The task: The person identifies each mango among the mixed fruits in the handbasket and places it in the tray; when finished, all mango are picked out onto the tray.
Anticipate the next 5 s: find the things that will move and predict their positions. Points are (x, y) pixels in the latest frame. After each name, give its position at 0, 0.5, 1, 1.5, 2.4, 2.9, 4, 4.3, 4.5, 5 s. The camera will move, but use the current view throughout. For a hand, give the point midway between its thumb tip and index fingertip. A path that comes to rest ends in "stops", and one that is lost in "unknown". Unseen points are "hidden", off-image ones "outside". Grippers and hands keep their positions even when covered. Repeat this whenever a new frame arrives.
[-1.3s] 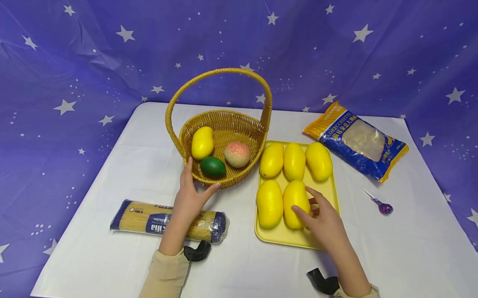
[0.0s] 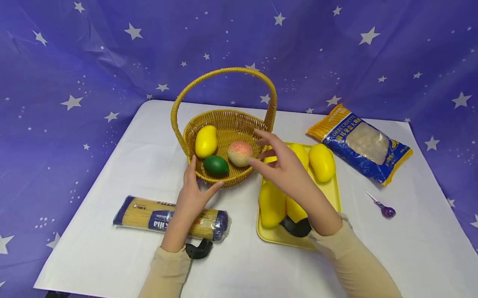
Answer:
yellow mango: (206, 142) (206, 142) (204, 141) (203, 141) (206, 132) (236, 131) (331, 183) (328, 200) stops
right hand: (249, 145) (205, 135) (201, 135) (200, 134) (204, 128) (236, 129) (335, 181) (331, 198) (329, 201) (328, 201)

